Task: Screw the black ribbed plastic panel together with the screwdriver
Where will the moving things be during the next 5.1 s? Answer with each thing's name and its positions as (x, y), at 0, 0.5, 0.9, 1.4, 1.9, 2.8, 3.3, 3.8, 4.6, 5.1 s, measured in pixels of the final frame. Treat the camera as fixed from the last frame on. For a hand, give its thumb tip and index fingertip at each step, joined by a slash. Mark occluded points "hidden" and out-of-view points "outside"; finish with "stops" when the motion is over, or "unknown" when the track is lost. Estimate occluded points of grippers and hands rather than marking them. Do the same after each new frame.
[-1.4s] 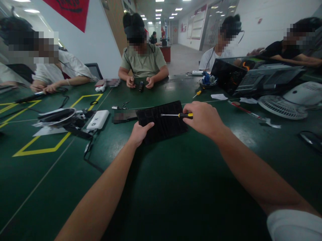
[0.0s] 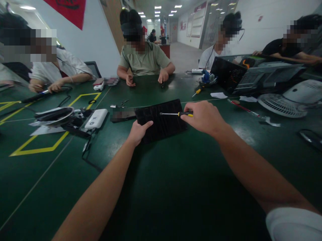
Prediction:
right hand: (182, 116)/(185, 115) (182, 115)/(185, 116) (182, 116)/(183, 116) (186, 120)/(184, 116) (185, 118)/(186, 116) (184, 120)/(184, 116) (186, 116)/(186, 112) (188, 114)/(186, 110) stops

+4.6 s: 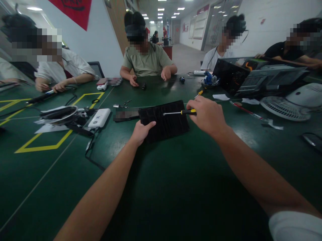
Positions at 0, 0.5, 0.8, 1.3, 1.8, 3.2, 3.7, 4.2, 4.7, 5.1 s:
right hand: (192, 113)/(187, 110) (192, 114)/(188, 111) (191, 114)/(188, 112) (189, 116)/(190, 114) (190, 116)/(191, 113) (187, 114)/(190, 113) (186, 116)/(188, 113) stops

